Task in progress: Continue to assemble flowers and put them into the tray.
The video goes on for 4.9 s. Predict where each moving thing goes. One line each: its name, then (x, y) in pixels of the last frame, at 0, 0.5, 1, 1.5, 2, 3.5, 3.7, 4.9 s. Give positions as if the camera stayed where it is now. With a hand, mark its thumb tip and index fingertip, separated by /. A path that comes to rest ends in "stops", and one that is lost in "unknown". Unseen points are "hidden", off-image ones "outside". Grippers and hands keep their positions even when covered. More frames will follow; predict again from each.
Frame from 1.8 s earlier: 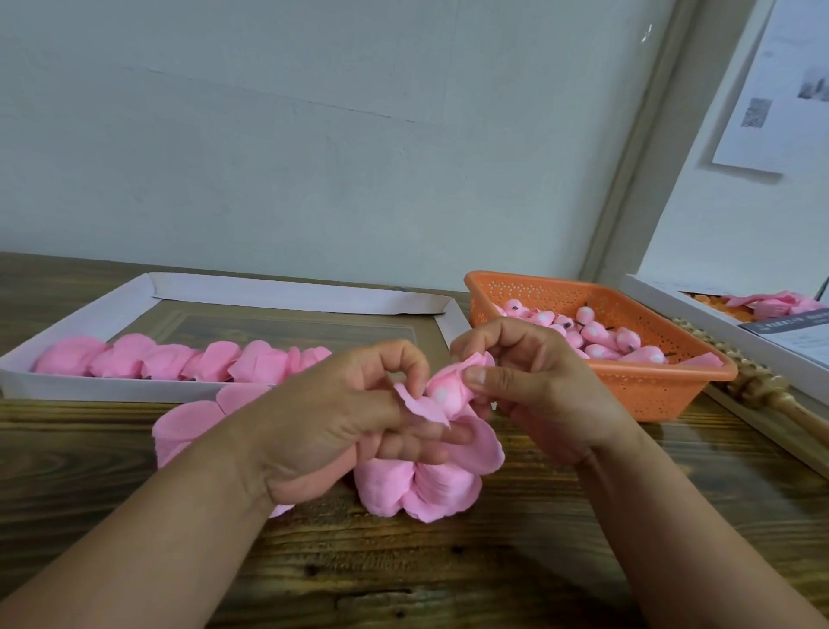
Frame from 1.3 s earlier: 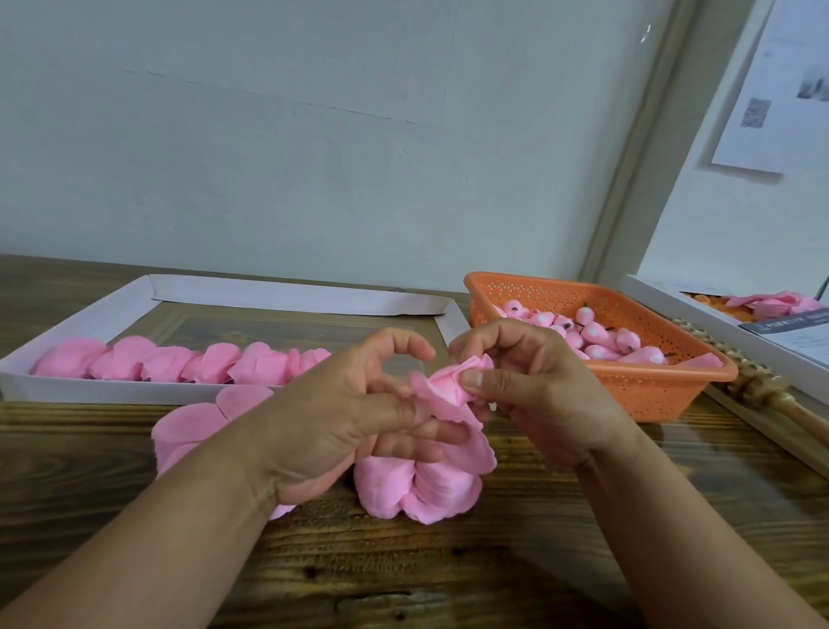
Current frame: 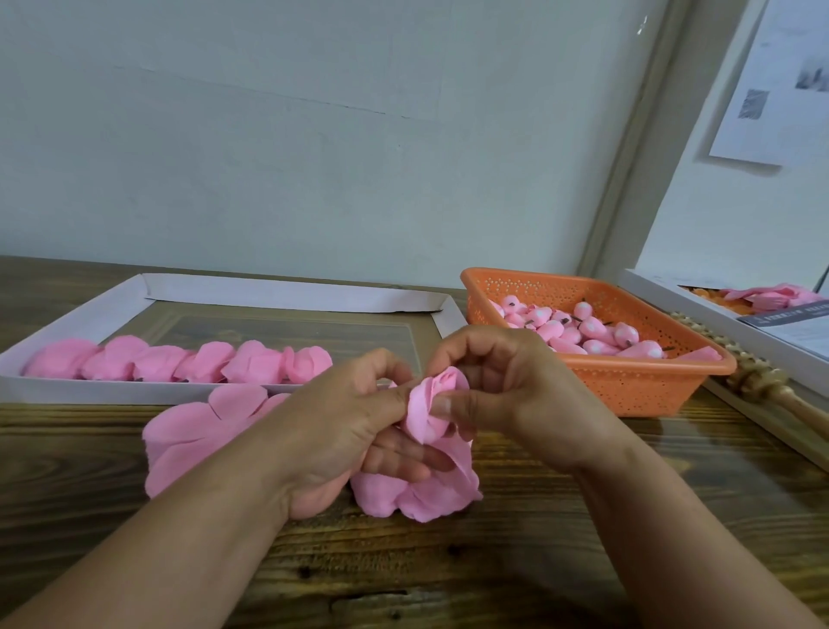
pink fabric flower bud with short stem: (434, 405) (440, 390) (441, 386) (437, 387) (440, 373) (440, 386) (429, 369) (433, 366)
left hand: (444, 401)/(430, 394) (449, 402)/(427, 388) (448, 401)/(428, 382) (437, 389)/(466, 384) (432, 379)/(465, 384) (438, 387)/(458, 391) (424, 375)/(420, 387) (433, 373)/(431, 375)
right hand: (429, 407)/(433, 384) (429, 383)/(436, 377) (437, 370)/(441, 371) (431, 368)/(435, 368) (471, 401)/(432, 356) (436, 377)/(429, 384) (436, 425)/(435, 388) (445, 422)/(409, 386)

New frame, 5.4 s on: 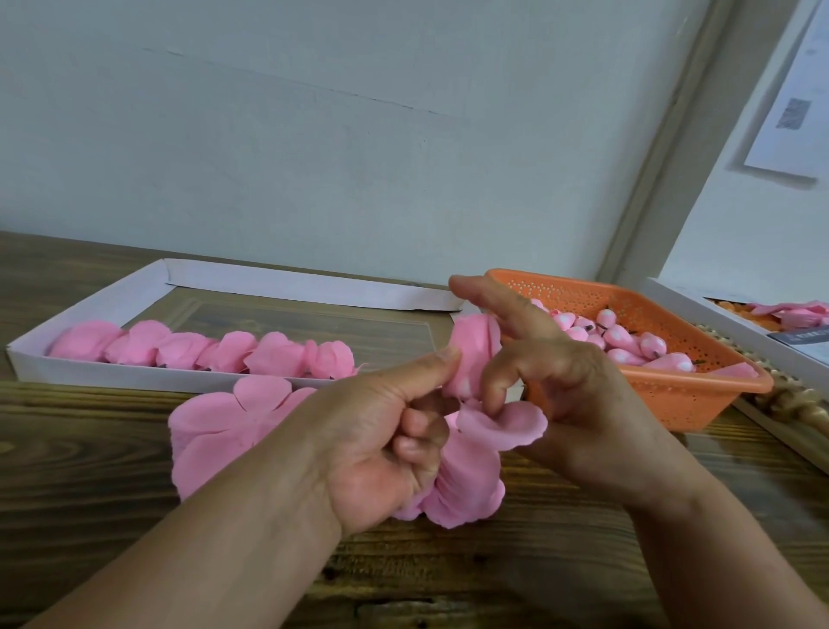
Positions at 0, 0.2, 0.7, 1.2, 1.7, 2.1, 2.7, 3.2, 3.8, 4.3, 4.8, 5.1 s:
pink fabric flower bud with short stem: (473, 359) (470, 355) (474, 354) (487, 339) (477, 345) (476, 352) (489, 374) (490, 392) (494, 392) (491, 387) stops
left hand: (473, 362)/(467, 383) (475, 365)/(476, 376) (479, 395)/(471, 385) (480, 362)/(495, 358) (462, 353)/(473, 369) (465, 352)/(484, 357) (479, 380)/(487, 386) (491, 393)/(486, 397) (490, 393)/(489, 394) (486, 386)/(504, 393) (488, 382)/(507, 389) (492, 388)/(508, 391)
right hand: (461, 420)/(488, 413) (471, 419)/(453, 389) (454, 375)/(460, 365) (465, 361)/(464, 355) (478, 381)/(484, 367) (493, 386)/(477, 338) (493, 399)/(460, 350) (505, 418)/(471, 389) (507, 419)/(515, 379) (516, 390)/(511, 350) (504, 395)/(508, 367) (505, 410)/(496, 384)

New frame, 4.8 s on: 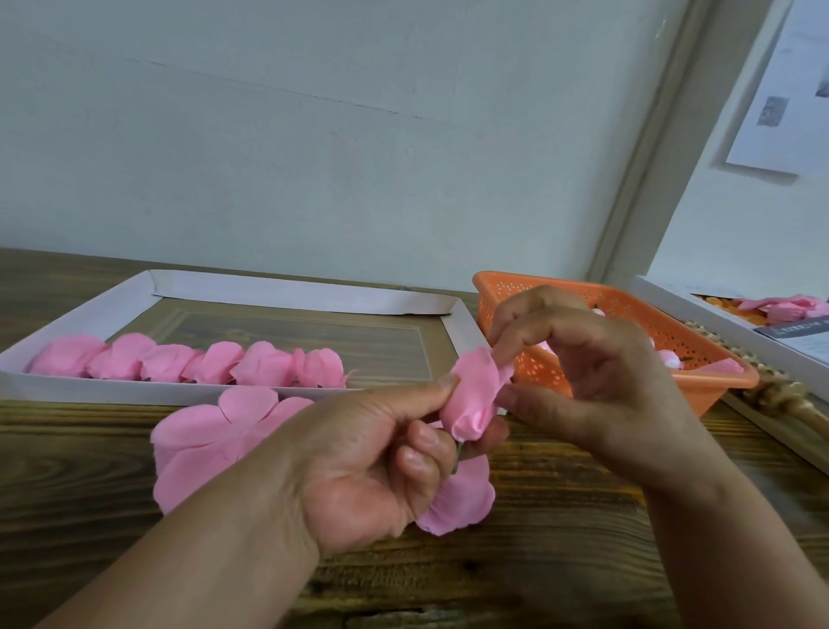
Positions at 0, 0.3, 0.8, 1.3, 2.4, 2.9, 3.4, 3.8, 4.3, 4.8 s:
pink fabric flower bud with short stem: (474, 393) (473, 392) (477, 397) (472, 402) (474, 425) (415, 387) (354, 349) (349, 366) (373, 330) (411, 306)
left hand: (469, 388)/(491, 394) (473, 394)/(491, 396) (484, 367)/(485, 388) (471, 398)/(485, 413) (507, 430)/(503, 433) unknown
right hand: (488, 400)/(491, 371) (489, 414)/(479, 390) (500, 409)/(501, 412) (490, 407)/(492, 403) (480, 409)/(475, 405) unknown

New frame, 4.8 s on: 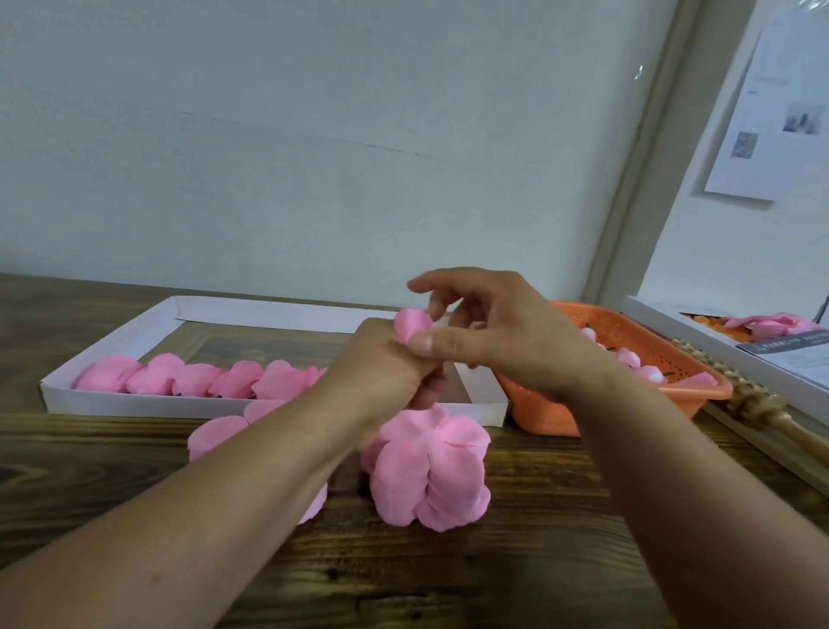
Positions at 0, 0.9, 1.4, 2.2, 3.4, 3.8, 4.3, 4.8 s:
pink fabric flower bud with short stem: (413, 327) (449, 345) (469, 348) (483, 348) stops
left hand: (436, 337)/(447, 364) (478, 398)/(459, 385) (485, 387)/(473, 360) (420, 405)/(434, 393) (416, 402)/(433, 399) (423, 404)/(416, 405) (410, 388)/(414, 395) (429, 428)/(434, 420)
right hand: (407, 341)/(407, 295) (435, 359)/(417, 322) (472, 345)/(474, 338) (491, 340)/(488, 334) stops

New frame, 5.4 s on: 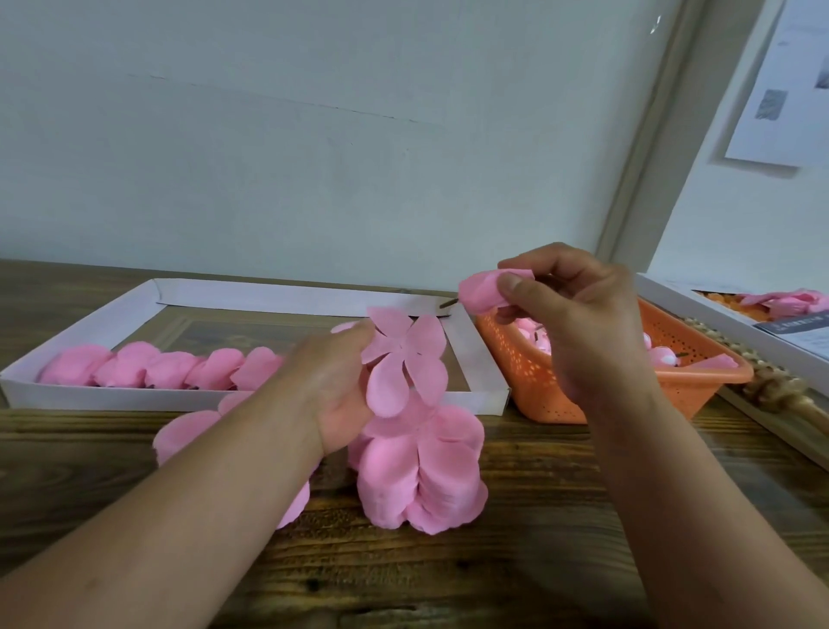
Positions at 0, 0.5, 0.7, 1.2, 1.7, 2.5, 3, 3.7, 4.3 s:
pink fabric flower bud with short stem: (488, 291) (444, 334) (426, 351) (428, 346) (425, 352) (418, 372) (417, 386) (413, 384) (423, 378)
pink five-petal fabric sheet: (402, 349) (416, 356) (413, 368) (420, 372) (409, 380) (410, 388) (416, 399) (402, 390) (417, 394)
left hand: (385, 335)/(401, 324) (389, 327)/(424, 329) (403, 343)/(435, 329) (436, 363)/(445, 335) (419, 357)/(424, 354) (422, 370)/(425, 366) (398, 345)/(418, 371) (396, 344)/(402, 358) (418, 375)/(426, 379)
right hand: (501, 281)/(499, 274) (455, 321)/(449, 319) (438, 347)/(424, 343) (432, 340)/(424, 329) (437, 376)/(423, 344) (423, 360)/(419, 355) (423, 376)/(413, 372) (418, 378)/(409, 380) (435, 364)/(437, 353)

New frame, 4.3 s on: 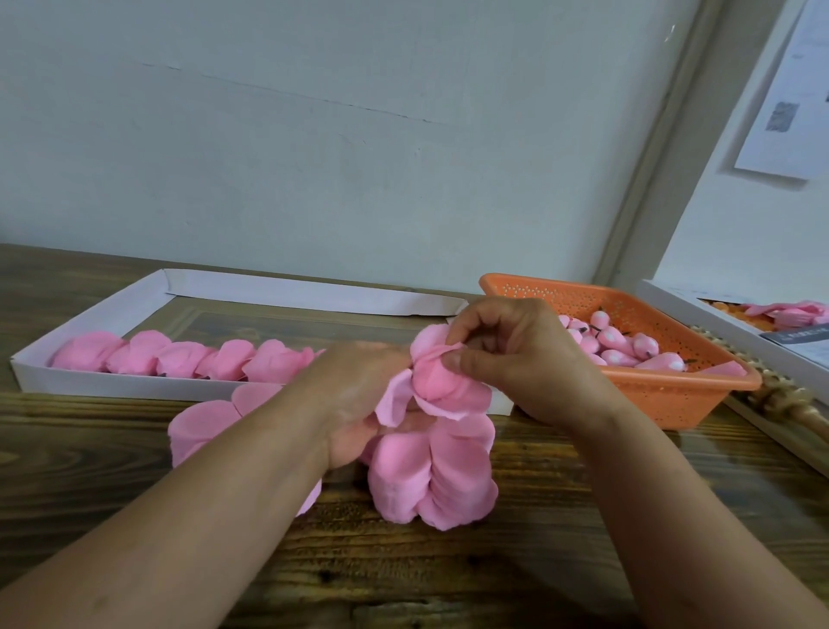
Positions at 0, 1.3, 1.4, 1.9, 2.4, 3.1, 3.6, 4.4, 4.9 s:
pink fabric flower bud with short stem: (437, 375) (441, 393) (441, 391) (447, 359) (439, 377) (454, 373) (453, 380) (452, 381) (460, 343)
pink five-petal fabric sheet: (430, 390) (435, 405) (434, 402) (433, 371) (427, 383) (448, 388) (445, 395) (448, 398) (447, 357)
left hand: (432, 372)/(438, 376) (407, 375)/(426, 382) (412, 373)/(428, 381) (422, 369)/(423, 362) (405, 353)/(411, 359) (432, 357)/(450, 369) (439, 374)/(447, 382) (423, 366)/(445, 379) (445, 368)/(442, 377)
right hand: (449, 361)/(453, 350) (445, 377)/(434, 378) (445, 373)/(432, 376) (459, 340)/(453, 343) (442, 361)/(433, 365) (452, 352)/(445, 345) (469, 377)/(441, 358) (461, 359)/(451, 362) (472, 324)/(462, 318)

